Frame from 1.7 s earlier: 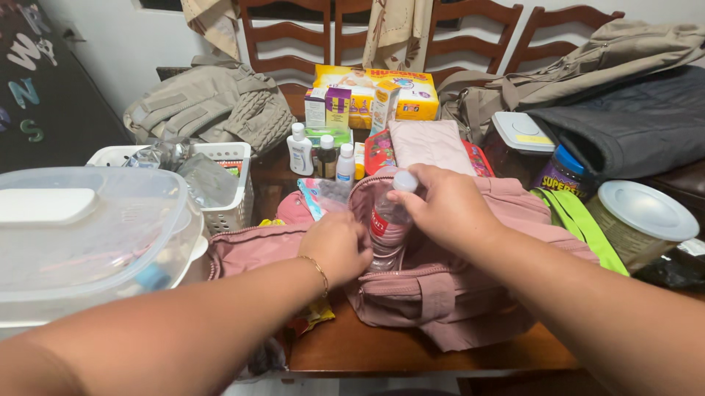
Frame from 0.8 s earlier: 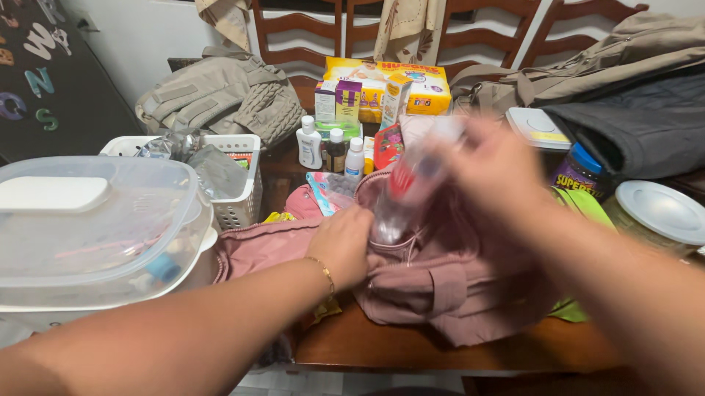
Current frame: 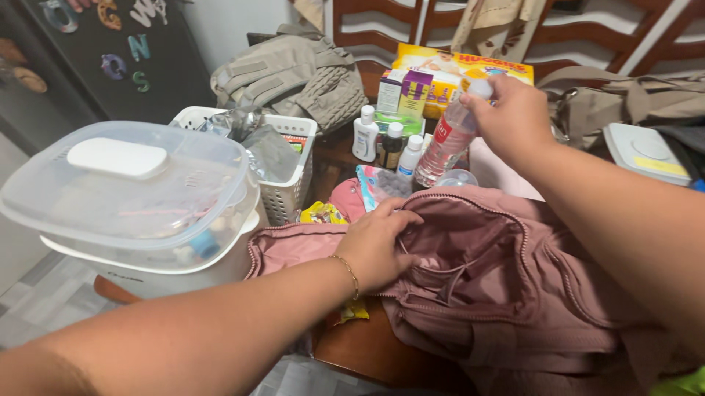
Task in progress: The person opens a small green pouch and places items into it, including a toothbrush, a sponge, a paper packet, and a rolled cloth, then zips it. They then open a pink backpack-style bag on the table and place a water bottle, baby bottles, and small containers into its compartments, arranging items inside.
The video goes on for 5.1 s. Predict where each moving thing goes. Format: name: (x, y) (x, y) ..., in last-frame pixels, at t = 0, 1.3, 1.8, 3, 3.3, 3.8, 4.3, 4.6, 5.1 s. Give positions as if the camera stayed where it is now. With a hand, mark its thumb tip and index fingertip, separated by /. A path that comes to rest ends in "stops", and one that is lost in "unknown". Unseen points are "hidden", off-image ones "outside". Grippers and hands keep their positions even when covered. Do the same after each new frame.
clear water bottle with red label: (448, 137) (437, 157) (442, 152) stops
clear capped baby bottle: (456, 181) (456, 181) (456, 183) (489, 205) (491, 215) (450, 243) (440, 243) (452, 169) (353, 109)
pink zippered backpack-style bag: (507, 288) (511, 286) (508, 296) (509, 282) (507, 291) (504, 297) (501, 296) (502, 293) (501, 274)
left hand: (415, 265)/(417, 222) (414, 269)/(418, 219) (420, 281)/(410, 247) (405, 275)/(422, 269) (404, 283)/(421, 280) (402, 290)/(415, 287) (408, 289)/(420, 283) (449, 228)/(421, 166) (374, 136)/(348, 117)
right hand: (464, 99)/(481, 90) (448, 135)/(461, 113) (461, 201)/(454, 170) (491, 204)/(520, 151) (490, 217)/(516, 163) (444, 252)/(468, 198) (431, 248)/(458, 198) (445, 164)/(479, 105) (467, 179)/(471, 167)

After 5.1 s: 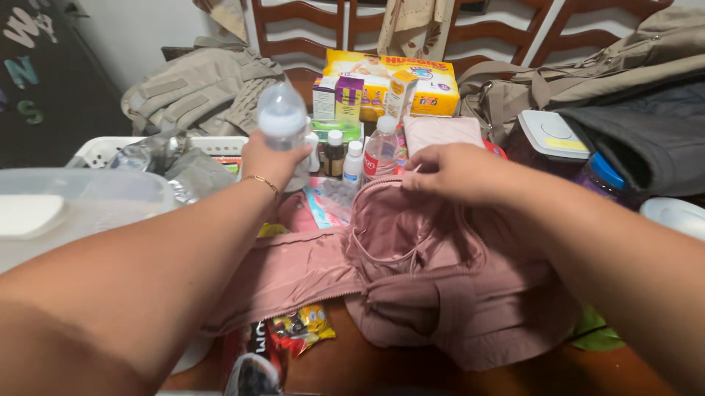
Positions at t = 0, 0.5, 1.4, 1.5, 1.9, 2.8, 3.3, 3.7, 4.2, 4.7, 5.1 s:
clear capped baby bottle: (282, 123) (278, 155) (277, 165) stops
small white bottle with blue label: (352, 164) (352, 164) (352, 164) (352, 164) (343, 173) (388, 170) (392, 236) (372, 239) stops
pink zippered backpack-style bag: (452, 275) (451, 266) (447, 262) (445, 262) (448, 261) (464, 296) (456, 285) (460, 291) (463, 292) (452, 285) (451, 278)
left hand: (309, 148)/(279, 131) (302, 176)/(277, 164) (339, 140)/(342, 121) (352, 154)/(360, 137) (338, 163)/(345, 158) (403, 150)/(380, 112) (372, 283)/(375, 274) (378, 291)/(388, 266) (372, 270)/(372, 259) (364, 264)/(365, 255) (335, 156)/(334, 154)
right hand: (407, 182)/(409, 170) (409, 193)/(408, 182) (409, 190)/(408, 183) (411, 189)/(408, 184) (417, 195)/(419, 180) (389, 187)/(390, 125) (392, 237)/(397, 221) (371, 247)/(374, 230) (381, 248)/(375, 233) (384, 236)/(379, 221) (414, 158)/(407, 157)

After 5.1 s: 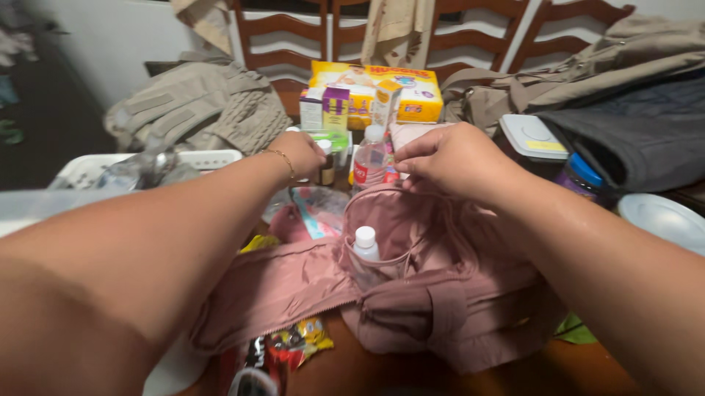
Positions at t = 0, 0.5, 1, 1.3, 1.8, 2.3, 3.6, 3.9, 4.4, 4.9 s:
small brown bottle with white cap: (325, 164) (325, 164) (328, 165) (322, 155) (348, 178) (403, 222) (397, 265) (397, 274) (404, 273) (404, 273)
pink zippered backpack-style bag: (443, 280) (438, 272) (440, 267) (439, 273) (451, 290) (451, 290) (456, 303) (458, 305) (466, 323) (472, 324)
left hand: (323, 165)/(321, 163) (317, 163)/(322, 152) (326, 165)/(325, 152) (317, 146)/(315, 125) (345, 160)/(354, 107) (386, 197)/(373, 176) (384, 297)/(377, 284) (386, 310)/(372, 290) (411, 313)/(388, 317) (382, 370)/(408, 352)
right hand: (401, 165)/(394, 165) (413, 174)/(410, 171) (419, 171)/(416, 167) (412, 164)/(405, 157) (376, 195)/(373, 141) (395, 231)/(405, 184) (400, 277)/(401, 252) (400, 269)/(399, 256) (404, 260)/(406, 248) (436, 233)/(427, 208)

